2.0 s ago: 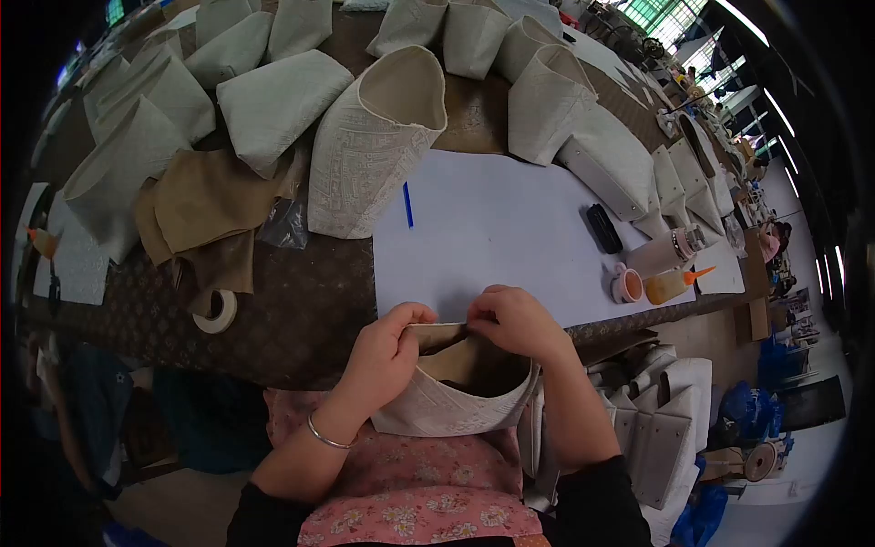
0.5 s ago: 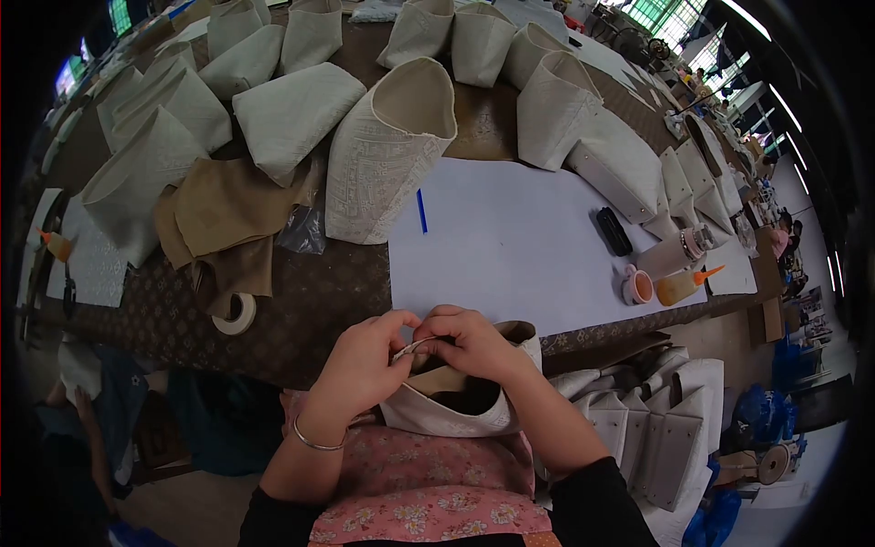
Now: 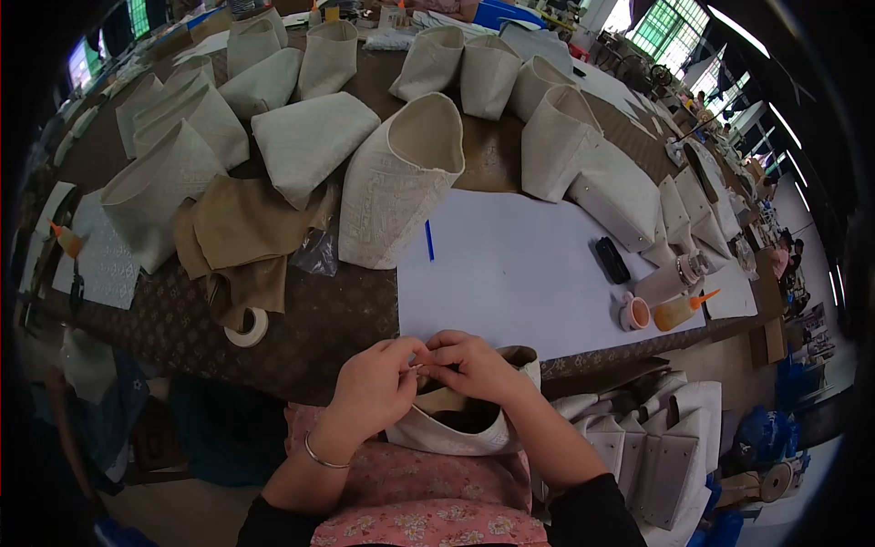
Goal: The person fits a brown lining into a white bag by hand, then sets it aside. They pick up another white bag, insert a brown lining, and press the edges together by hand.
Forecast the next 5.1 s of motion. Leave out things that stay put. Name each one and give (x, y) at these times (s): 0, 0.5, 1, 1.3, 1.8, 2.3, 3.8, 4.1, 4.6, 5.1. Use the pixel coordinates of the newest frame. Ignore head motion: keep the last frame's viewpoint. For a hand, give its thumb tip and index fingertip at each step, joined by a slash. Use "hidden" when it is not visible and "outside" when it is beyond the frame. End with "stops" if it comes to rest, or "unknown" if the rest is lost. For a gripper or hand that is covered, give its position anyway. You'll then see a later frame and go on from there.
white embossed bag: (458, 417) (466, 414) (474, 410) (479, 406) (487, 364) (430, 363) (394, 408) (387, 409) (408, 413) (411, 410)
brown fabric lining: (458, 408) (471, 387) (482, 390) (485, 389) hidden hidden (388, 366) (384, 390) (455, 373) (452, 376)
left hand: (410, 374)/(420, 352) (404, 370)/(417, 361) (389, 425)/(381, 419) (412, 435)/(398, 406) (433, 484)/(453, 436) (423, 477)/(430, 462) (341, 422)/(301, 357) (328, 417)/(297, 369) (420, 381)/(425, 346) (419, 374)/(413, 361)
right hand: (426, 372)/(418, 365) (529, 350)/(526, 348) (521, 438)/(518, 413) (532, 415)/(527, 407) (503, 385)/(479, 381) (573, 373)/(547, 368) (474, 341)/(487, 309) (495, 400)/(482, 345) (499, 358)/(492, 315) (486, 354)/(485, 343)

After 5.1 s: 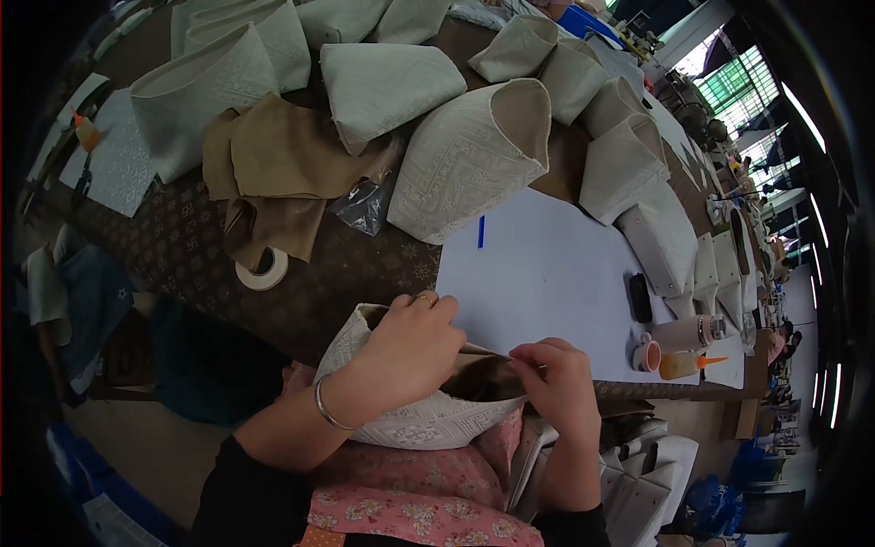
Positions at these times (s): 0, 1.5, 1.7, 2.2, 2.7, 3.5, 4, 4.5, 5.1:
brown fabric lining: (479, 377) (471, 377) (461, 372) (445, 367) (437, 368) (428, 376) (416, 377) stops
left hand: (445, 368)/(443, 353) (432, 338)/(432, 327) (397, 334)/(413, 321) (393, 333)/(427, 318) (394, 332)/(426, 316) (395, 339)/(425, 319) (384, 364)/(388, 344) (381, 358)/(382, 348) (389, 354)/(390, 345)
right hand: (518, 364)/(520, 352) (516, 363)/(519, 358) (512, 356)/(508, 355) (484, 347)/(481, 344) (467, 348)/(465, 344) (439, 350)/(441, 344) (427, 351)/(430, 347) stops

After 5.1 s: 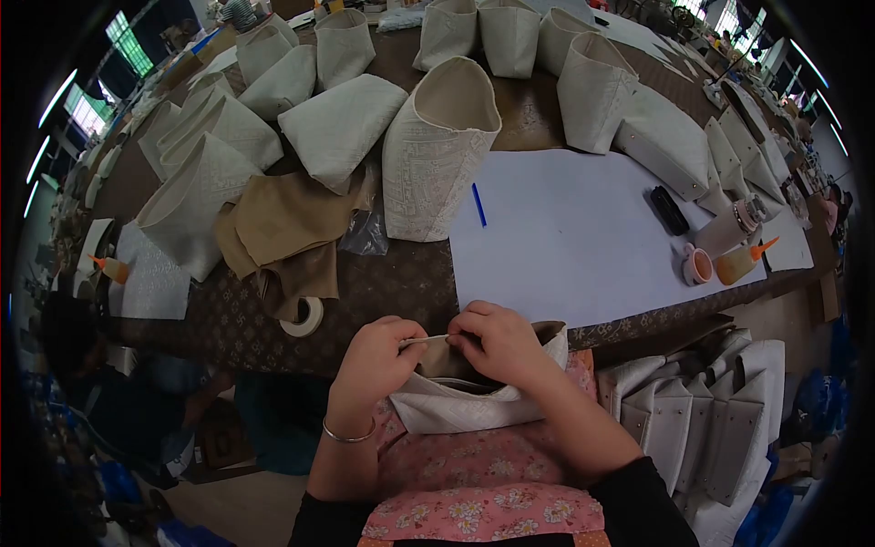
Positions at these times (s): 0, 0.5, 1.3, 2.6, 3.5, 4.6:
left hand: (422, 349)/(422, 342) (417, 356)/(418, 346) (412, 362)/(416, 339) (387, 309)/(390, 298) (409, 320)/(413, 314) (343, 151)/(308, 130)
right hand: (458, 339)/(458, 334) (441, 347)/(435, 338) (453, 349)/(446, 344) unknown

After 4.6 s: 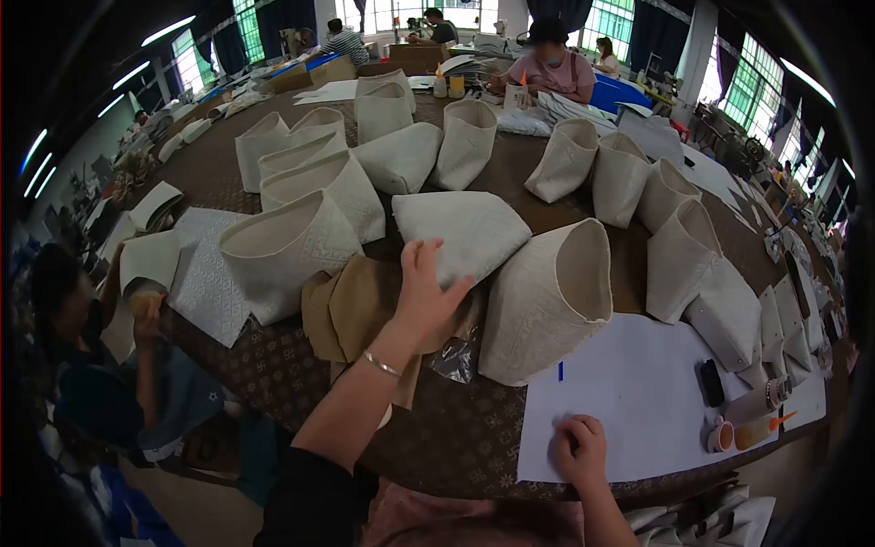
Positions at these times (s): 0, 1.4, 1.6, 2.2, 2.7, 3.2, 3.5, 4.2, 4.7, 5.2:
white embossed bag: (401, 156) (412, 139) (423, 110) (396, 397) (469, 530) (461, 512) (467, 505) outside outside (380, 514)
brown fabric lining: (376, 304) (376, 304) (376, 304) (376, 304) (376, 304) (376, 304) (394, 303) (496, 507) (712, 438) (427, 540)
left hand: (463, 278)/(435, 242) (389, 174)/(365, 167) (385, 153)/(371, 144) (360, 470)/(381, 431) (401, 530)/(413, 518) (366, 411)/(366, 390) (361, 348)/(364, 337) outside (452, 539)/(444, 536) (365, 531)/(353, 533)
right hand: (564, 435)/(565, 427) (565, 438)/(570, 426) (565, 436)/(569, 428) (571, 439)/(571, 431) (573, 434)/(572, 428) (538, 506)/(555, 486) (532, 524)/(535, 504) outside/(510, 534) (665, 497)/(688, 477) outside/(446, 527)

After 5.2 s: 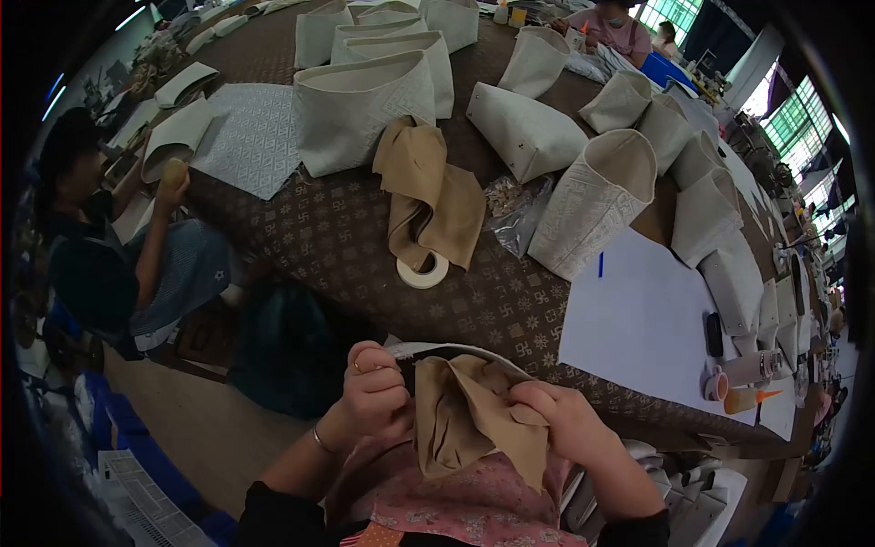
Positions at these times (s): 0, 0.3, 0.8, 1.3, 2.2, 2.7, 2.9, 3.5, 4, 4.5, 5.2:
white embossed bag: (458, 358) (445, 391) (441, 389) (453, 393) (466, 394) (452, 400) (443, 410) (451, 400) (446, 398) (448, 395) (453, 412)
brown fabric lining: (476, 414) (494, 430) (442, 413) (448, 399) (449, 395) (418, 383) (413, 410) (430, 411) (428, 407) stops
left hand: (412, 399)/(401, 399) (460, 450)/(449, 455) (407, 401)/(397, 405) (437, 433)/(436, 425) (434, 399)/(425, 390) (398, 421)/(402, 395) (396, 414)/(391, 393) (407, 375)/(395, 374) (392, 364)/(385, 365) (392, 355)/(385, 356) (389, 369)/(384, 364)
right hand: (527, 423)/(510, 390) (509, 436)/(492, 414) (454, 437)/(445, 392) (454, 409)/(438, 388) (467, 400)/(478, 399) (421, 416)/(401, 392) (407, 411)/(396, 392) (425, 371)/(422, 362) (417, 359)/(418, 352) (419, 351)/(419, 341) (425, 356)/(426, 335)

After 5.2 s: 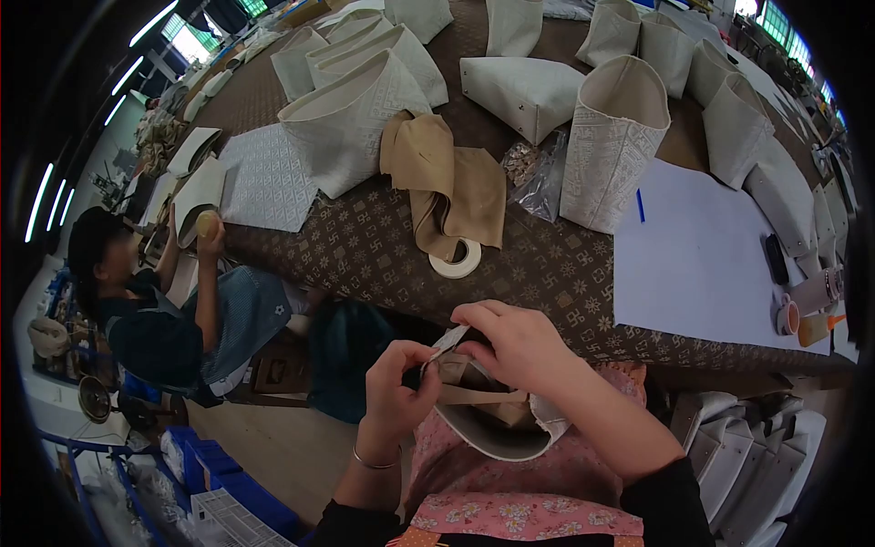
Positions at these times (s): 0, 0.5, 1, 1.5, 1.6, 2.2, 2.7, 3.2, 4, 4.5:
white embossed bag: (503, 399) (509, 400) (511, 401) (514, 400) (515, 400) (515, 402) (507, 393) (500, 392) (493, 388) (487, 387)
brown fabric lining: (489, 392) (496, 394) (498, 394) (501, 394) (502, 394) (504, 397) (500, 404) (497, 406) (494, 410) (488, 425)
left hand: (434, 367)/(427, 362) (451, 360)/(450, 342) (449, 358)/(450, 344) (452, 353)/(451, 346) (450, 353)/(451, 346) (464, 368)/(458, 349) (470, 422)/(466, 399) (450, 424)/(463, 404) (450, 421)/(458, 405) (446, 422)/(455, 407)
right hand: (465, 347)/(462, 325) (472, 351)/(467, 332) (470, 349)/(469, 339) (487, 344)/(484, 327) (484, 342)/(484, 327) (483, 346)/(480, 333) (456, 371)/(445, 363) (465, 382)/(455, 376) (461, 392)/(450, 385) (454, 397)/(445, 394)

